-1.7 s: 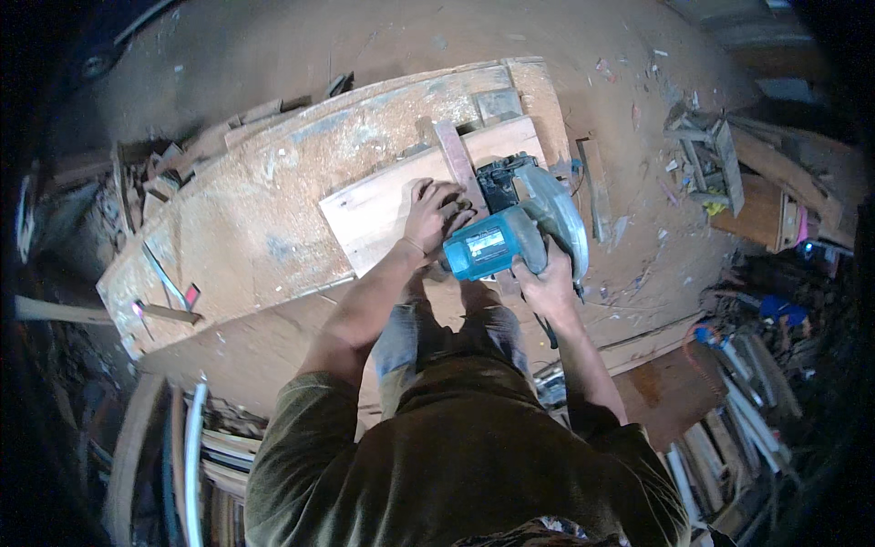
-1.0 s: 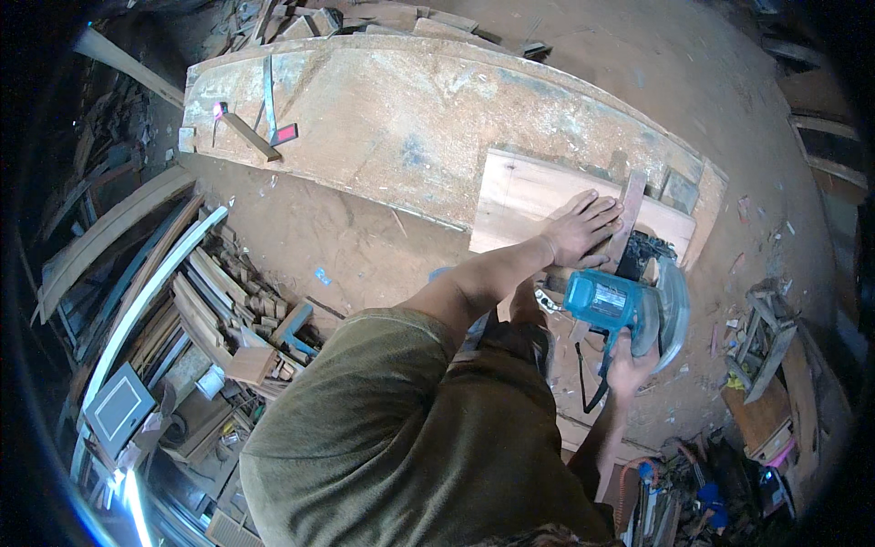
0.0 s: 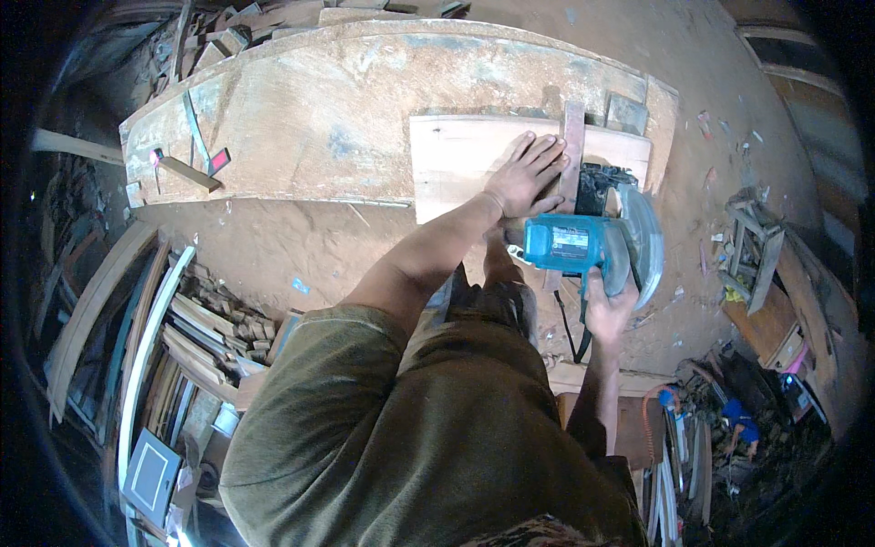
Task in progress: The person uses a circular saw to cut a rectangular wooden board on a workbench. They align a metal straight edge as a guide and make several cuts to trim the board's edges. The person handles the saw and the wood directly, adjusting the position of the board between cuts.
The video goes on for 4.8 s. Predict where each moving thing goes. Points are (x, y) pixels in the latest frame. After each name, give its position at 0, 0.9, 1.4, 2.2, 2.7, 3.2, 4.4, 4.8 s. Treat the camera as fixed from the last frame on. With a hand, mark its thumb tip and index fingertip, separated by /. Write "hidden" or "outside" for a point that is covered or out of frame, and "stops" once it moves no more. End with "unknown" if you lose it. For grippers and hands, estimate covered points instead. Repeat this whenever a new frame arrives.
teal circular saw: (602, 243) (600, 245) (600, 243) (603, 238) (605, 239) (606, 231) (608, 206) (610, 206)
rectangular wooden board: (526, 170) (533, 172) (537, 173) (528, 169) (519, 164) (521, 162) (513, 153) (504, 173)
right hand: (597, 272)/(607, 253) (592, 273)/(603, 257) (592, 271)/(602, 257) (596, 268)/(606, 256) (604, 271)/(615, 261) (602, 264)/(613, 251) (606, 236)/(620, 220) (605, 228)/(609, 216)

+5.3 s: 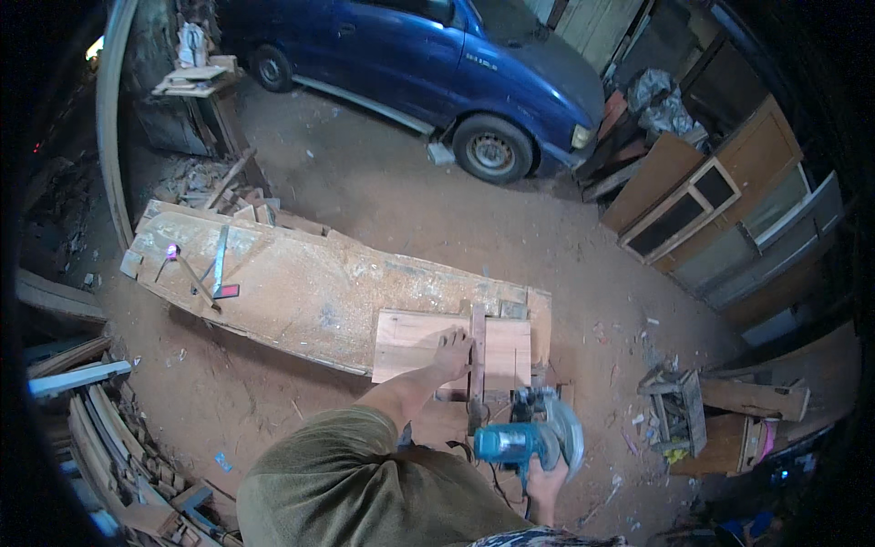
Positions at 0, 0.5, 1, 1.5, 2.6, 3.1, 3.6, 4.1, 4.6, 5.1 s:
teal circular saw: (536, 439) (535, 512) (533, 496) (515, 492) (523, 502) (535, 522) (528, 515) (530, 489) (516, 469) (468, 405)
rectangular wooden board: (451, 350) (470, 393) (470, 393) (470, 393) (470, 393) (456, 347) (441, 353) (355, 364) (340, 353) (348, 324)
T-shaped straight edge guide: (477, 362) (479, 389) (479, 389) (479, 389) (479, 389) (479, 389) (461, 379) (363, 392) (341, 366) (348, 320)
left hand: (471, 366)/(470, 341) (462, 544)/(491, 519) unknown
right hand: (533, 458)/(542, 445) (535, 514)/(543, 506) (540, 502)/(544, 494) (521, 501)/(524, 492) (526, 507)/(528, 499) (535, 531)/(540, 523) (525, 525)/(537, 516) (525, 504)/(531, 492) (528, 477)/(529, 471) (484, 420)/(486, 420)

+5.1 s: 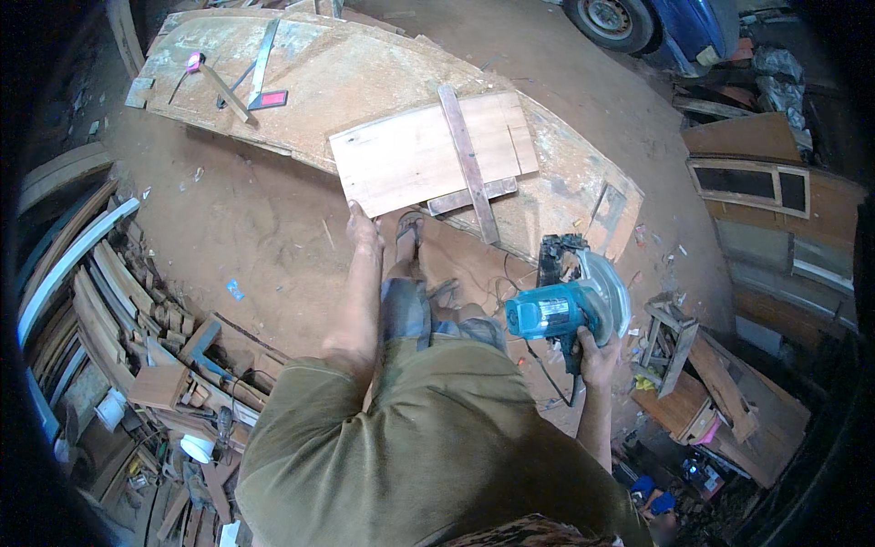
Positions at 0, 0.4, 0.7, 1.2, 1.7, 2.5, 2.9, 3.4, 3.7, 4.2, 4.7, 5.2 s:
teal circular saw: (571, 304) (573, 304) (573, 286) (538, 208) (521, 196) (518, 197) (517, 194) (514, 185) (514, 179) (504, 154) (503, 145) (500, 138)
rectangular wooden board: (435, 152) (455, 162) (472, 167) (439, 146) (432, 148) (431, 151) (431, 152) (429, 149) (426, 141) (428, 147) stops
T-shaped straight edge guide: (468, 163) (485, 173) (501, 178) (474, 148) stops
left hand: (353, 200)/(358, 201) (462, 216)/(470, 173) (461, 205)/(457, 152) (471, 210)/(466, 154) (472, 207)/(468, 155) unknown
right hand: (584, 328)/(584, 326) (577, 330)/(579, 318) (573, 309)/(575, 296) (540, 228)/(542, 219) (527, 225)/(529, 211) (527, 227)/(529, 211) (525, 223)/(528, 207) (521, 209)/(527, 198) (521, 203)/(528, 189) (515, 175)/(519, 162) (513, 167)/(518, 153) (511, 160)/(514, 147)

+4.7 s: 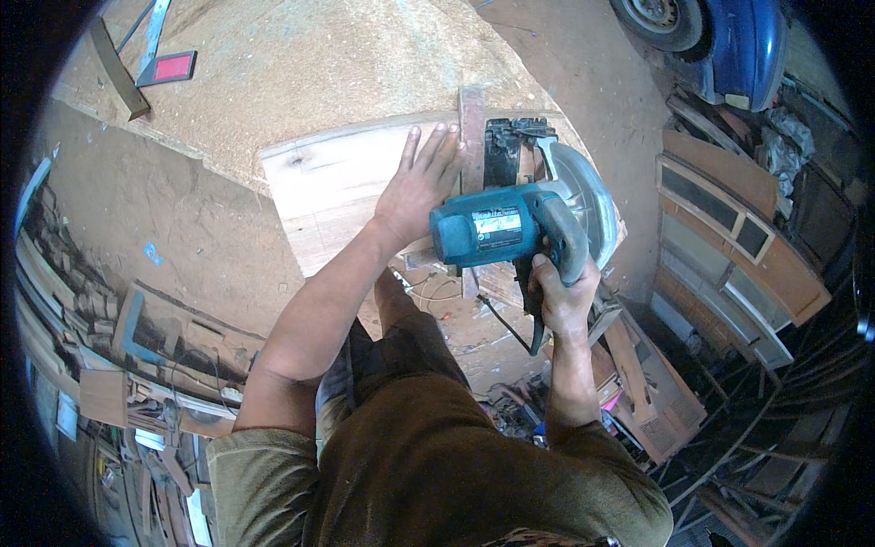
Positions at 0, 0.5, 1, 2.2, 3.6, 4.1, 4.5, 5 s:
teal circular saw: (528, 216) (529, 206) (530, 201) (535, 182) (540, 143) (542, 136) (541, 130) (542, 122)
T-shaped straight edge guide: (473, 178) (473, 173) (472, 172) (471, 163) (470, 147) (469, 146) stops
left hand: (453, 196)/(460, 147) (456, 199)/(461, 147) (452, 197)/(461, 147) (456, 209)/(463, 155) (460, 222)/(473, 172) (455, 217)/(469, 177) (457, 214)/(472, 168) (462, 212)/(474, 169)
right hand: (535, 261)/(544, 234) (536, 253)/(544, 230) (536, 254)/(545, 223) (539, 244)/(546, 216) (544, 214)/(550, 189) (543, 210)/(549, 188) (545, 206)/(550, 183) (545, 199)/(552, 176)

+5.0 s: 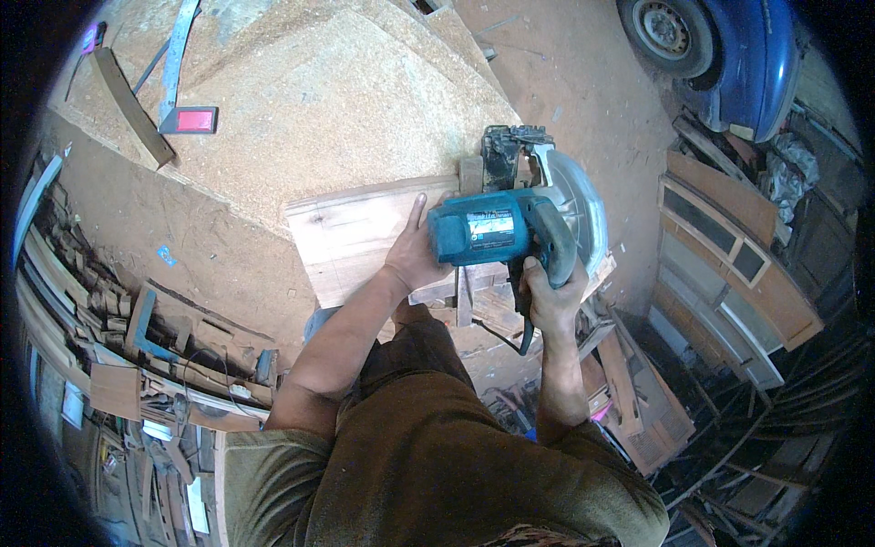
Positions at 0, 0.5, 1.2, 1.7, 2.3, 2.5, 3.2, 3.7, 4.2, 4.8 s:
teal circular saw: (522, 217) (524, 209) (584, 286) (580, 291) (570, 298) stops
rectangular wooden board: (418, 235) (418, 235) (407, 225) (411, 207) (443, 225) (426, 209) (397, 200) (439, 231) (387, 213) (381, 187)
T-shaped straight edge guide: (470, 186) (467, 175) (463, 234) (444, 216) (441, 218) (450, 221) (558, 276) (546, 298) (538, 293) (424, 216)
left hand: (460, 255)/(472, 218) (460, 255)/(470, 222) (459, 242)/(455, 199) (520, 226)/(534, 213) (386, 210)/(385, 161) (367, 282)/(373, 227) (284, 260)/(311, 212) (341, 299)/(329, 260) (338, 203)/(311, 173) (387, 267)/(399, 210)
right hand: (527, 262)/(536, 239) (527, 250)/(534, 230) (587, 290)/(595, 270) (524, 284)/(525, 283) (443, 298)/(462, 275) (443, 294)/(465, 275) (492, 355)/(504, 341) (485, 363)/(496, 349) (488, 352)/(492, 349) (420, 293)/(435, 279)

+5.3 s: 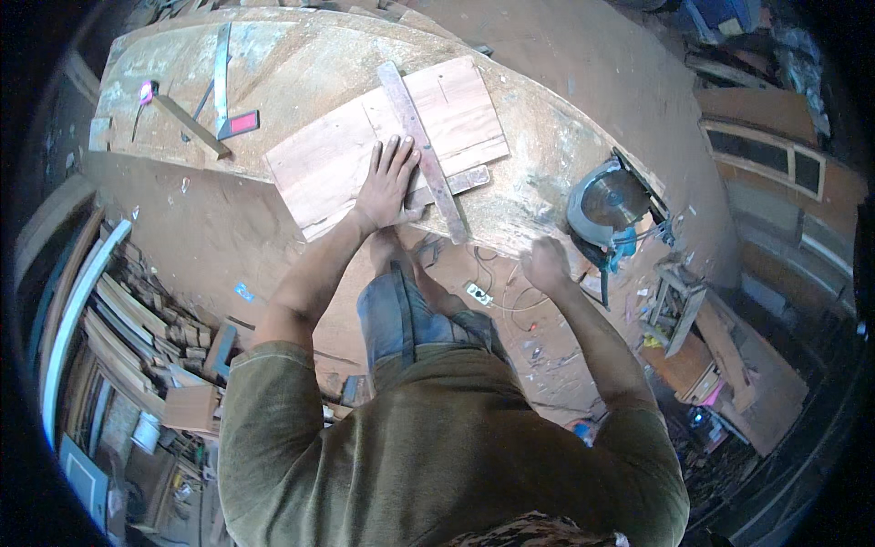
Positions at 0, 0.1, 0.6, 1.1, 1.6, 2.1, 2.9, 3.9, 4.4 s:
teal circular saw: (615, 212) (615, 212) (639, 210) (565, 231) (484, 206) (480, 198) stops
left hand: (424, 210)/(416, 150) (426, 207)/(419, 146) (432, 200)/(422, 136) (435, 195)/(415, 131) (430, 187)/(420, 136) (420, 188)/(422, 138) (413, 186)/(422, 138) (418, 184)/(417, 138) (425, 167)/(404, 128)
right hand: (524, 258)/(535, 244) (558, 254)/(568, 240) (607, 231)/(616, 213) (574, 245)/(577, 252) (489, 241)/(497, 223) (490, 238)/(496, 222) (486, 241)/(492, 224) (483, 235)/(490, 217) (481, 241)/(489, 228)

